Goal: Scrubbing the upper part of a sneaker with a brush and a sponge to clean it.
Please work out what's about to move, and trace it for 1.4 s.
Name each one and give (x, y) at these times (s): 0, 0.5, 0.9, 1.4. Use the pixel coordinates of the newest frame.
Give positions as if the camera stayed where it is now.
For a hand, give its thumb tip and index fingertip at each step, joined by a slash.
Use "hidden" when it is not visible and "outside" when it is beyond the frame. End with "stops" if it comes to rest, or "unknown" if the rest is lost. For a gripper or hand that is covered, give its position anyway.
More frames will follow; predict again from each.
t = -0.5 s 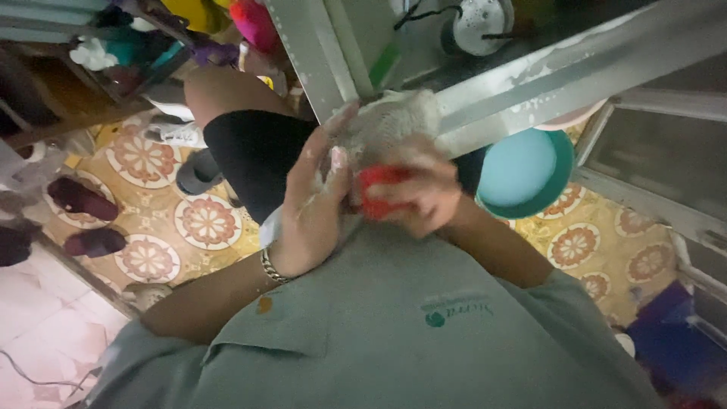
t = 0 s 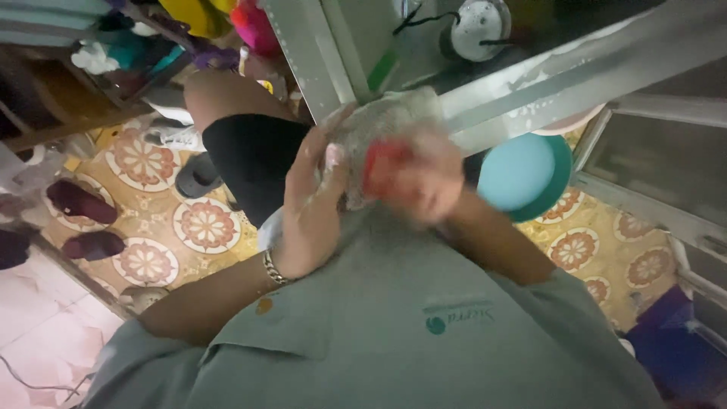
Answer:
white soapy sneaker: (375, 136) (373, 144) (381, 145) (372, 153)
red scrub brush: (386, 167) (427, 123) (460, 95) (430, 117)
left hand: (339, 148)/(349, 105) (358, 162)/(338, 110) (361, 176)/(342, 114) (355, 180)/(339, 118)
right hand: (394, 188)/(389, 164) (417, 139)/(415, 127) (436, 110)/(439, 109) (421, 130)/(422, 111)

